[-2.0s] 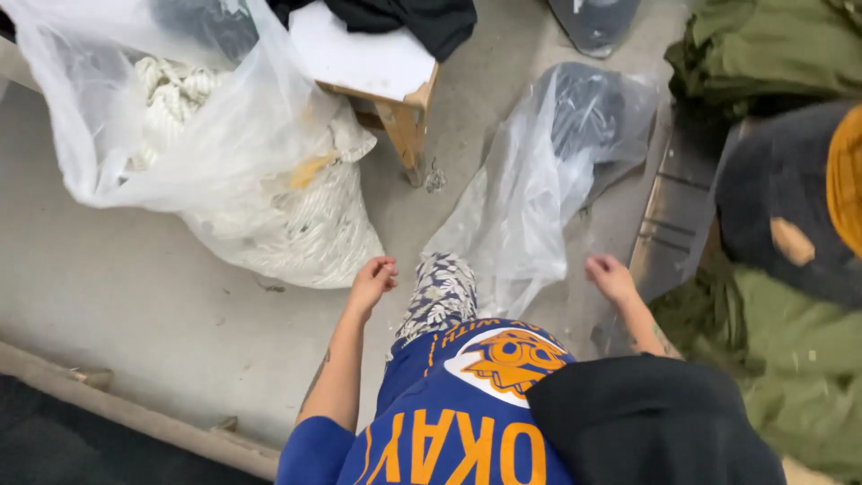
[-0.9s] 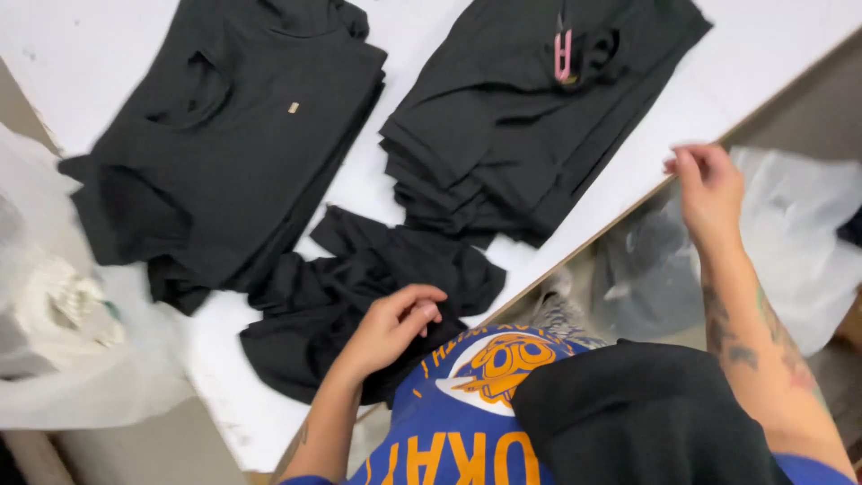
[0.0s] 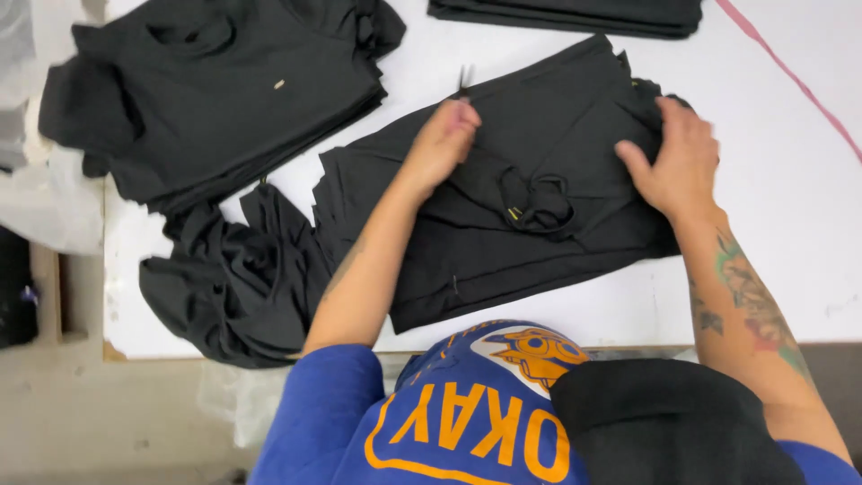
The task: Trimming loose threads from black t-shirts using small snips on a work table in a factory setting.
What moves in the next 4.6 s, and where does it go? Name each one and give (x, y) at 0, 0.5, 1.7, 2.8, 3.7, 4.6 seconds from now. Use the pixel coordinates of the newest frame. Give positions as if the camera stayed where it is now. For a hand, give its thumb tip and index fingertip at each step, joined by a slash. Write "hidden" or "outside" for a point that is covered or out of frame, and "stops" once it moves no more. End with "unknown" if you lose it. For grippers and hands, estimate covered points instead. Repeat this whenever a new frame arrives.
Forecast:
pink-handled thread snips: (462, 94) (347, 149) (405, 210) (442, 144) (494, 140) (490, 156)
left hand: (470, 139)/(478, 132) (358, 165)/(349, 156) (405, 200)/(398, 180) (431, 142)/(434, 140) (508, 147)/(505, 134) (494, 160)/(506, 140)
right hand: (640, 142)/(666, 108) (692, 93)/(713, 82) (534, 173)/(541, 130) (550, 105)/(546, 111) (521, 143)/(520, 135) (520, 157)/(514, 148)

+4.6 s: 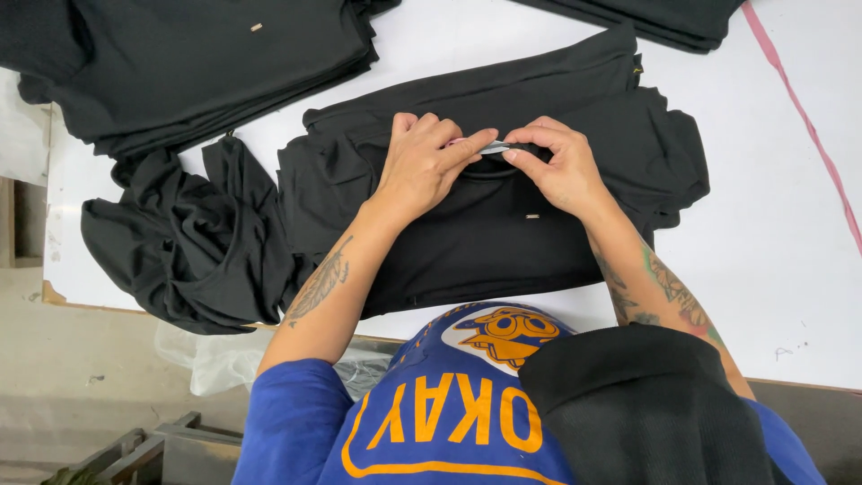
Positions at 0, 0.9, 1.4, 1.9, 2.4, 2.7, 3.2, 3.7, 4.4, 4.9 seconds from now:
pink-handled thread snips: (477, 147) (468, 142) (501, 164) (466, 153) (471, 153) (473, 156) (470, 158) (470, 158) (476, 160) (479, 161)
left hand: (479, 154)/(495, 134) (485, 153)/(487, 141) (491, 160)/(486, 149) (465, 160)/(472, 120) (468, 162)/(488, 141) (468, 164)/(490, 143) (461, 166)/(484, 147) (465, 167)/(484, 147) (465, 171)/(480, 150) (483, 169)/(485, 140)
right hand: (509, 153)/(504, 142) (503, 155)/(501, 143) (494, 157)/(497, 155) (501, 151)/(499, 144) (500, 159)/(497, 149) (498, 160)/(495, 153) (498, 160)/(494, 151) (497, 160)/(491, 150) (493, 163)/(489, 153) (490, 165)/(489, 154)

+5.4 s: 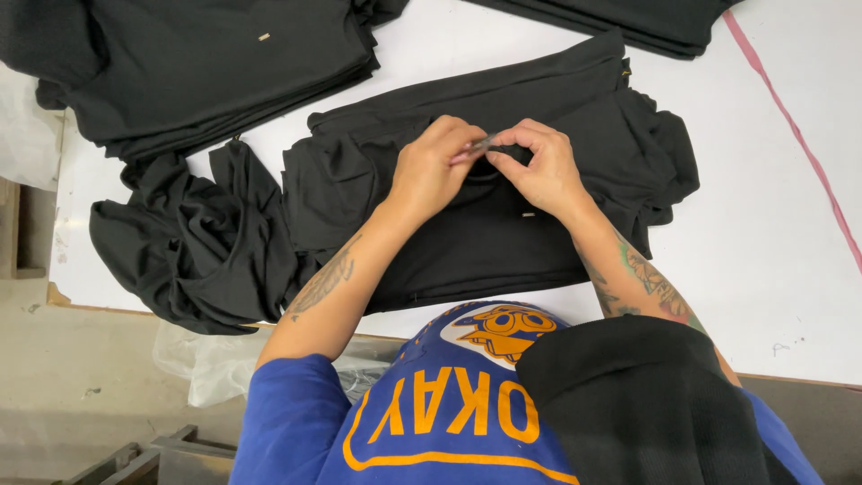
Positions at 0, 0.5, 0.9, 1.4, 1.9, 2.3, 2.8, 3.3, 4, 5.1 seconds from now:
pink-handled thread snips: (480, 145) (477, 147) (475, 143) (480, 143) (449, 117) (476, 152) (486, 152) (438, 130) (471, 142) (165, 278)
black t-shirt: (488, 194) (486, 196) (487, 194) (486, 198) (487, 195) (488, 196) (488, 195) (486, 197) (490, 200) (513, 251)
left hand: (473, 141)/(479, 135) (480, 143)/(485, 138) (476, 143)/(477, 135) (481, 148)/(483, 140) (459, 136)/(458, 134) (471, 161)/(478, 135) (477, 161)/(491, 138) (455, 143)/(452, 108) (492, 141)/(493, 138) (271, 273)/(235, 227)
right hand: (491, 153)/(489, 145) (497, 151)/(495, 140) (497, 154)/(496, 148) (494, 148)/(497, 147) (498, 148)/(501, 145) (498, 151)/(497, 144) (497, 154)/(497, 145) (495, 154)/(495, 145) (508, 154)/(506, 145) (796, 212)/(858, 149)

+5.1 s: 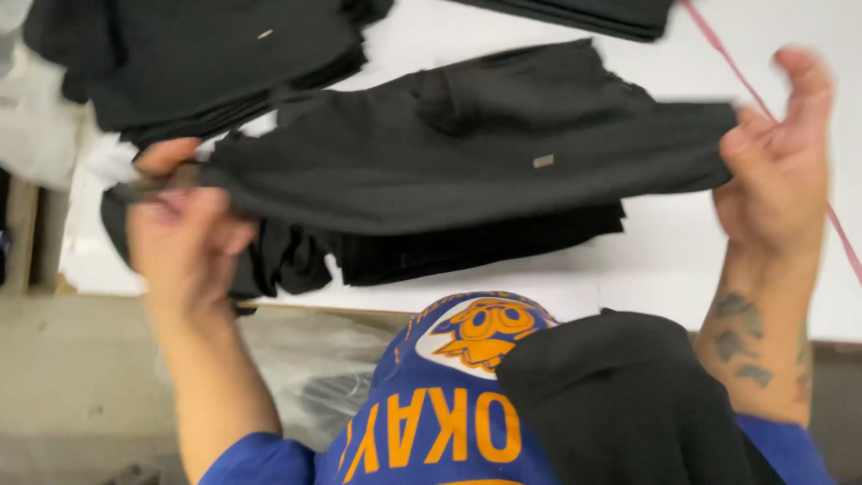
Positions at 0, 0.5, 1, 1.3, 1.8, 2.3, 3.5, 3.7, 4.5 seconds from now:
pink-handled thread snips: (159, 189) (502, 236) (692, 262) (700, 236) (724, 169) (708, 242) (445, 101) (441, 99) (458, 96)
black t-shirt: (465, 159) (695, 173) (845, 182) (835, 194) outside (852, 180) (742, 159) stops
black t-shirt: hidden (440, 176) (440, 176) (440, 176) (440, 176) (440, 176) (468, 179) (464, 176) (468, 166)
pink fabric strip: (754, 94) (754, 94) (754, 94) (754, 94) (754, 94) (831, 291) (732, 36) stops

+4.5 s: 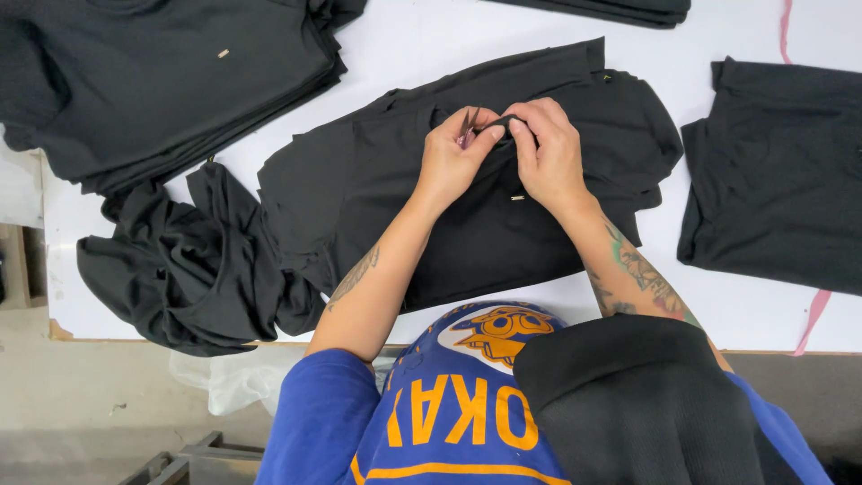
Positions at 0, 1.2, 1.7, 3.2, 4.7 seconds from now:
pink-handled thread snips: (467, 127) (477, 157) (478, 157) (481, 163) (459, 163)
left hand: (496, 129)/(495, 123) (469, 167)/(481, 142) (469, 169)/(481, 144) (477, 172)/(494, 148) (466, 173)/(448, 137)
right hand: (513, 118)/(502, 116) (494, 148)/(489, 147) (494, 150)/(489, 147) (491, 159)/(488, 155) (500, 153)/(494, 147)

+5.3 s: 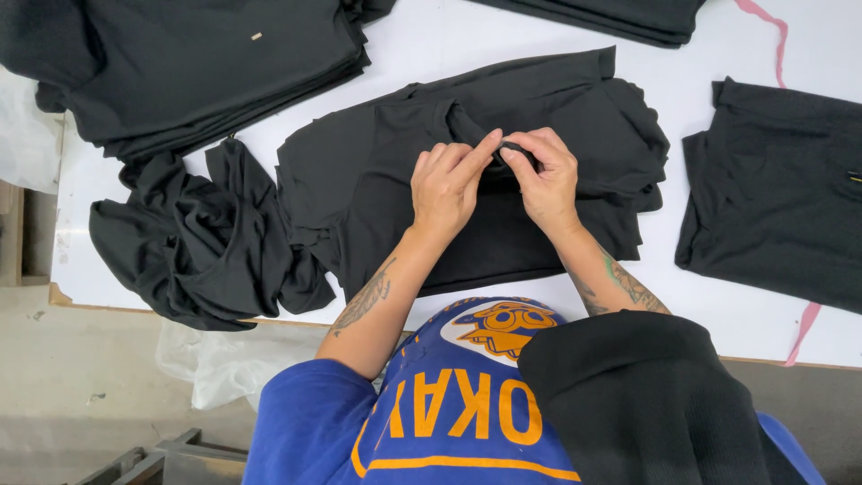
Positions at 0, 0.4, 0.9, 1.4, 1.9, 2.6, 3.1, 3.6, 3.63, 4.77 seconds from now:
pink-handled thread snips: (493, 152) (489, 153) (494, 151) (500, 149) (464, 162) (445, 154) (482, 157) (479, 143) (472, 137) (338, 276)
left hand: (488, 158)/(497, 134) (484, 160)/(491, 136) (484, 162)/(492, 138) (488, 164)/(500, 139) (484, 157)/(484, 147) (462, 151)/(459, 144) (476, 164)/(483, 139) (477, 160)/(489, 138) (471, 156)/(480, 133) (368, 284)/(354, 278)
right hand: (505, 146)/(504, 138) (506, 144)/(504, 137) (502, 148)/(501, 140) (499, 152)/(499, 144) (497, 147)/(495, 141) (503, 149)/(498, 143) (506, 149)/(502, 140) (501, 151)/(499, 143) (504, 149)/(501, 140) (644, 214)/(647, 212)

